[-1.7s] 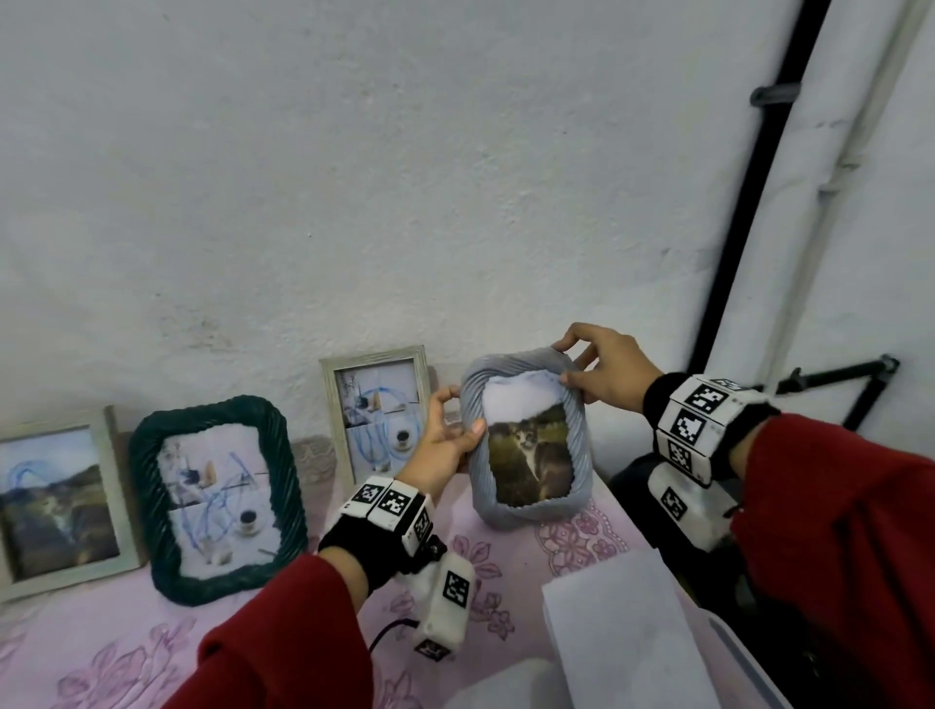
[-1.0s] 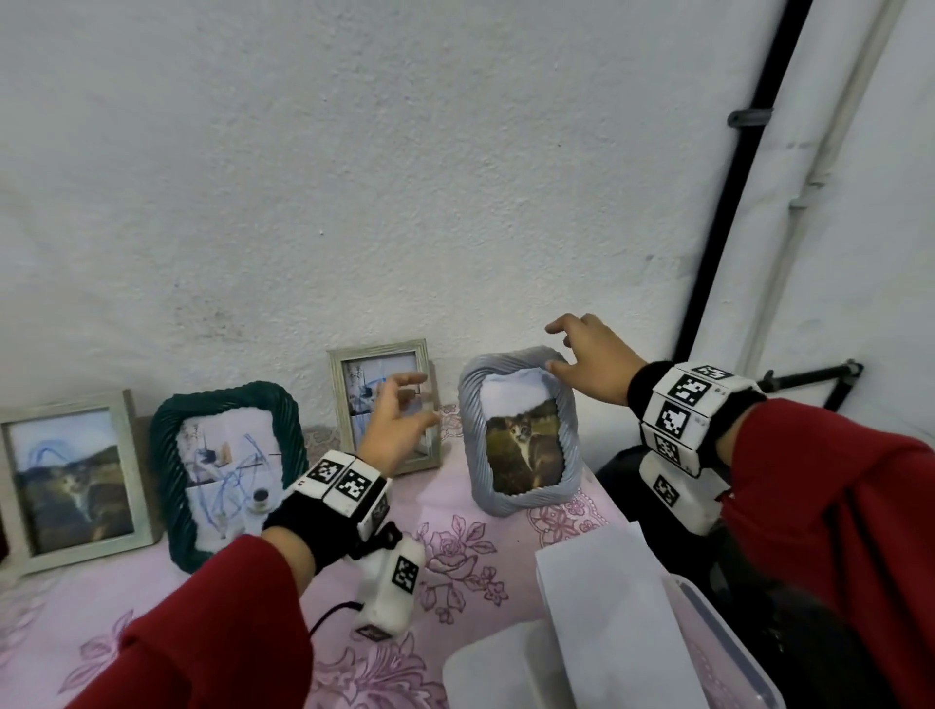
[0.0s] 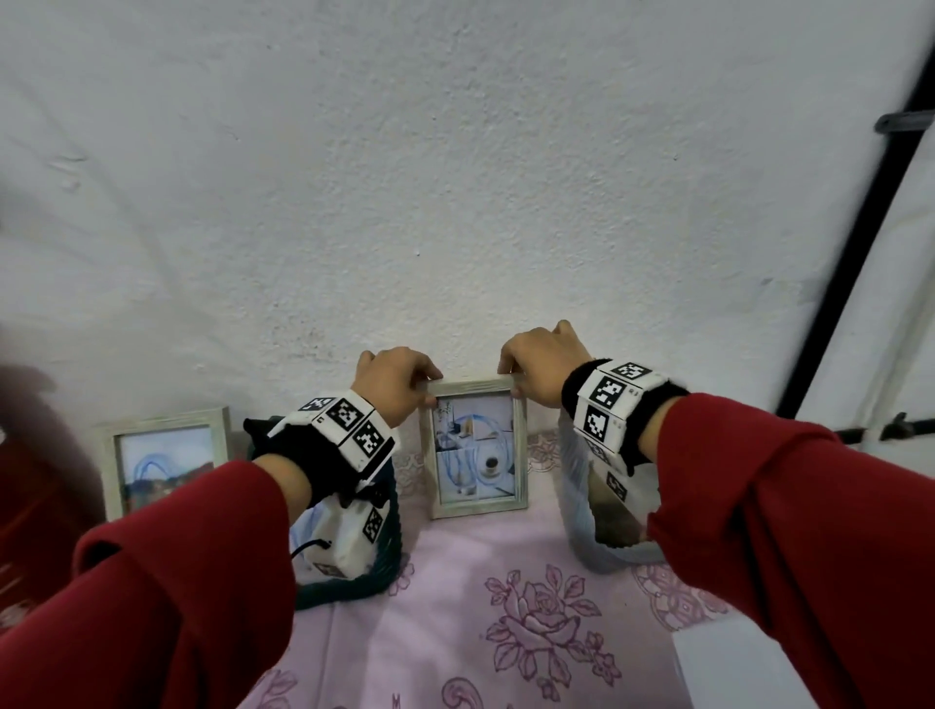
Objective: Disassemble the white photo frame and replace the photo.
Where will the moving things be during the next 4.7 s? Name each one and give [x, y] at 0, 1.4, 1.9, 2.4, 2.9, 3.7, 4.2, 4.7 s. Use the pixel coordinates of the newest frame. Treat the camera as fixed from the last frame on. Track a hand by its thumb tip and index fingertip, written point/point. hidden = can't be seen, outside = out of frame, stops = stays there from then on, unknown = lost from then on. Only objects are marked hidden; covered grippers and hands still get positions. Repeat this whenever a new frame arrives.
off-white wooden photo frame: [475, 447] outside outside outside outside outside outside outside
pale still-life photo with white back: [475, 447] outside outside outside outside hidden hidden hidden
left hand: [436, 396]/[439, 373] outside outside outside outside outside outside outside
right hand: [519, 377]/[503, 371] outside/[519, 676] outside outside outside outside outside outside

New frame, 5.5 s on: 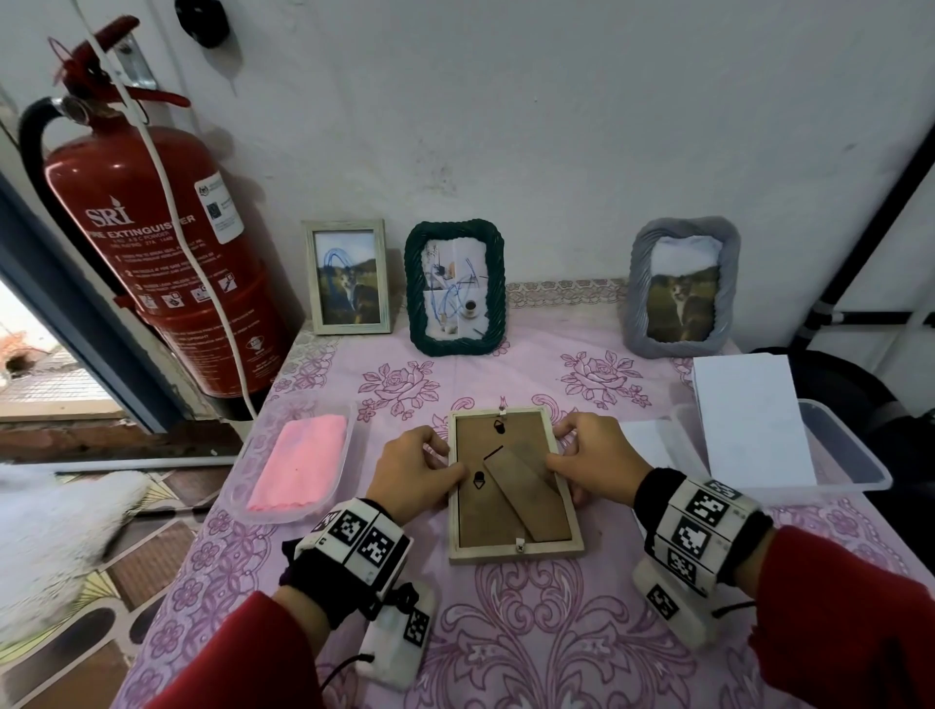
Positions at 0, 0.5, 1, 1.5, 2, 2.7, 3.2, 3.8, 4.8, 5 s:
left hand: [457, 466]/[446, 457] [454, 466]/[444, 457] [486, 471]/[473, 437] [515, 561]/[531, 515] [512, 558]/[496, 531] [503, 567]/[499, 546] [502, 577]/[497, 549] [488, 488]/[481, 462] [480, 470]/[476, 465] [483, 475]/[478, 470]
right hand: [549, 454]/[550, 436] [554, 451]/[553, 436] [542, 432]/[547, 407] [507, 417]/[512, 405] [502, 417]/[512, 411] [512, 417]/[506, 407] [525, 418]/[508, 410] [557, 462]/[543, 445] [558, 460]/[543, 445] [536, 474]/[536, 456]

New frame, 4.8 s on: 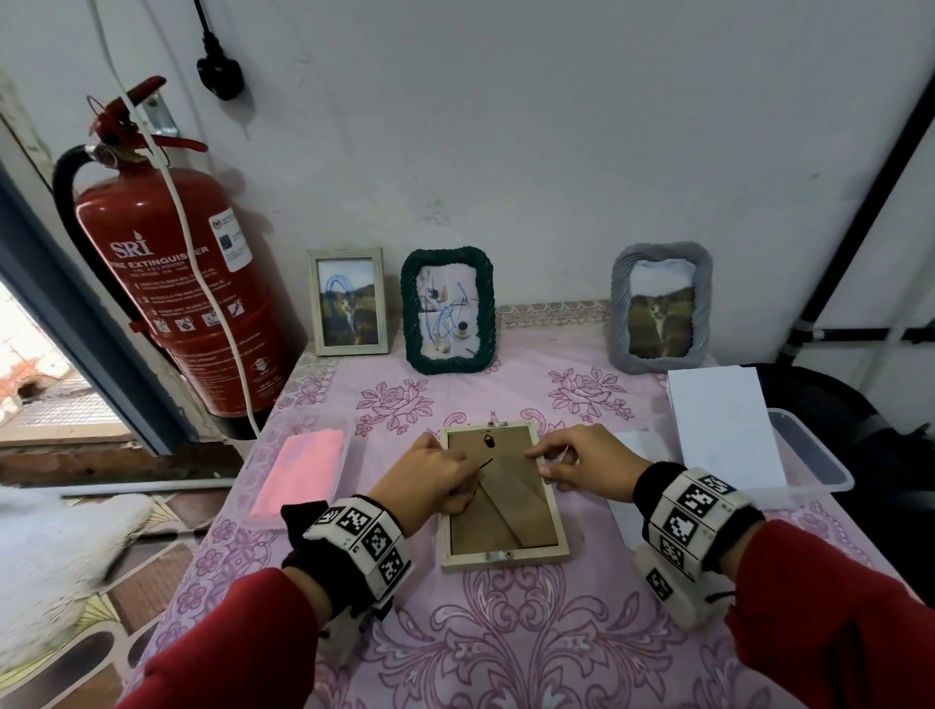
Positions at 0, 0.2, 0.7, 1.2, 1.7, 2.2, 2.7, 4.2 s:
brown backing board with stand: [501, 490] [501, 490] [499, 490] [498, 483] [446, 486] [414, 496] [391, 505] [386, 497]
left hand: [469, 478]/[466, 475] [471, 484]/[468, 479] [464, 474]/[464, 455] [469, 484]/[454, 437] [409, 487]/[404, 443] [389, 514]/[372, 470] [364, 517]/[351, 477] [477, 547]/[476, 434]
right hand: [543, 469]/[529, 455] [522, 481]/[523, 465] [491, 512]/[526, 491] [491, 499]/[523, 492] [539, 488]/[533, 447] stops

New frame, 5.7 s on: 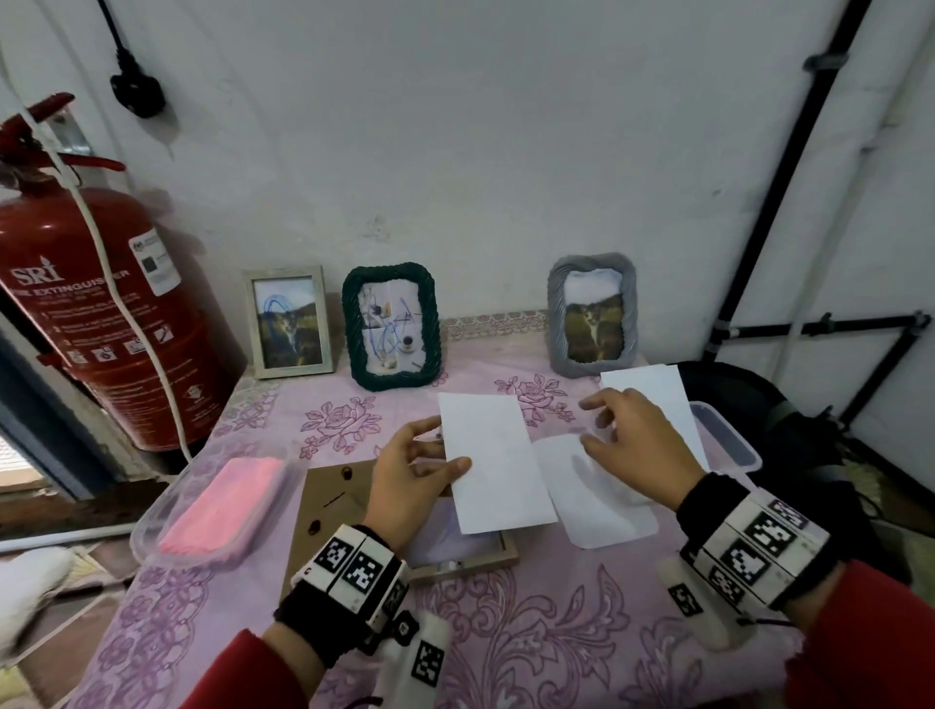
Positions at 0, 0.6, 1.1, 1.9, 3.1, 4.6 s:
pale still-life photo with white back: [494, 460] [587, 485] [585, 492] [581, 507] stops
rectangular photo sheet with white back: [657, 406] [657, 406] [657, 406] [655, 429] [630, 350] [445, 492]
left hand: [469, 460]/[447, 418] [555, 484]/[535, 447] [556, 495]/[541, 457] [603, 374]/[597, 361] [584, 342]/[575, 321] [409, 497]/[408, 423]
right hand: [581, 440]/[584, 405] [612, 472]/[607, 449] [606, 477]/[603, 452] [677, 376]/[680, 367] [672, 277]/[666, 273] [476, 491]/[459, 417]

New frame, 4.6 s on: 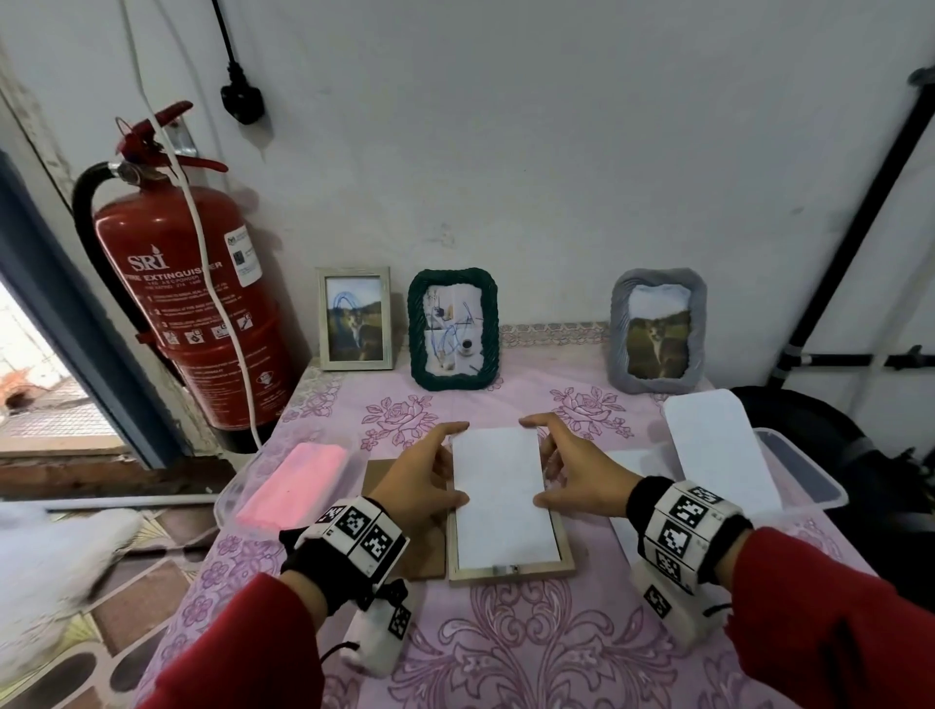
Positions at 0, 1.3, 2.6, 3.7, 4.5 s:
brown backing board with stand: [409, 526] [403, 520] [418, 462] [509, 504] [509, 504]
left hand: [466, 497]/[469, 425] [421, 515]/[399, 474] [397, 435]/[389, 412] [479, 492]/[479, 478] [471, 506]/[449, 469]
right hand: [533, 499]/[519, 423] [542, 513]/[528, 469] [549, 534]/[538, 472] [547, 527]/[535, 471] [545, 501]/[543, 464]

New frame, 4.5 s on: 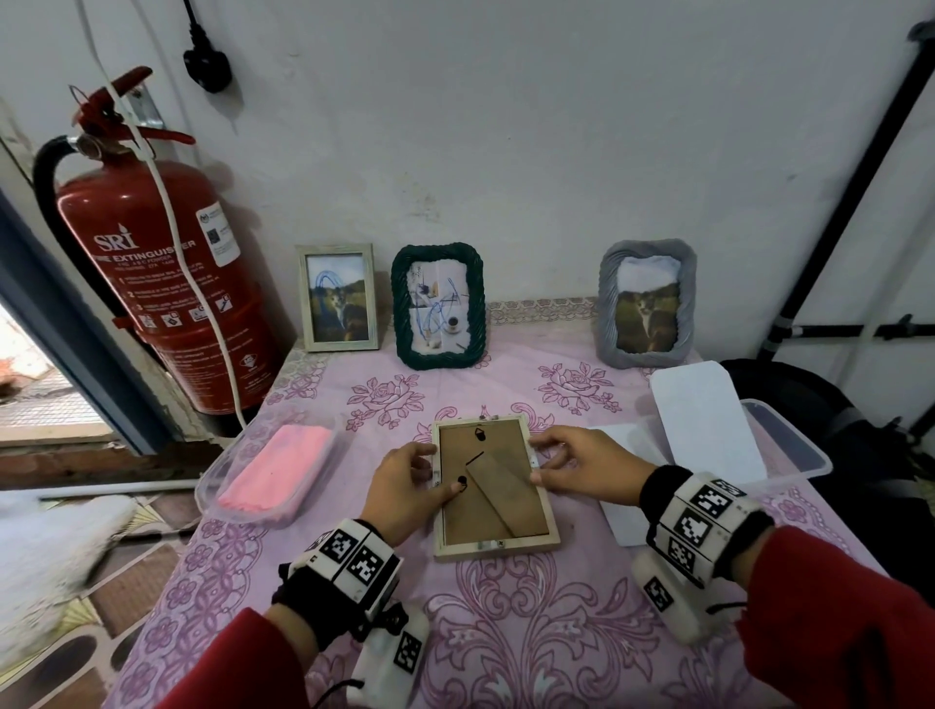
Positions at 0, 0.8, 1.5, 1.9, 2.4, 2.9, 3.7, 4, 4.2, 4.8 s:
left hand: [457, 483]/[434, 447] [450, 488]/[436, 474] [448, 485]/[447, 475] [450, 482]/[447, 471] [437, 480]/[447, 477] [481, 550]/[484, 523] [487, 532]/[487, 523] [492, 531]/[482, 523] [492, 553]/[486, 526] [490, 555]/[490, 523]
right hand: [531, 477]/[530, 440] [533, 469]/[521, 441] [532, 470]/[520, 444] [525, 473]/[513, 449] [530, 473]/[513, 458] [511, 421]/[504, 409] [514, 423]/[513, 424] [516, 422]/[503, 415] [516, 422]/[497, 412] [515, 421]/[496, 425]

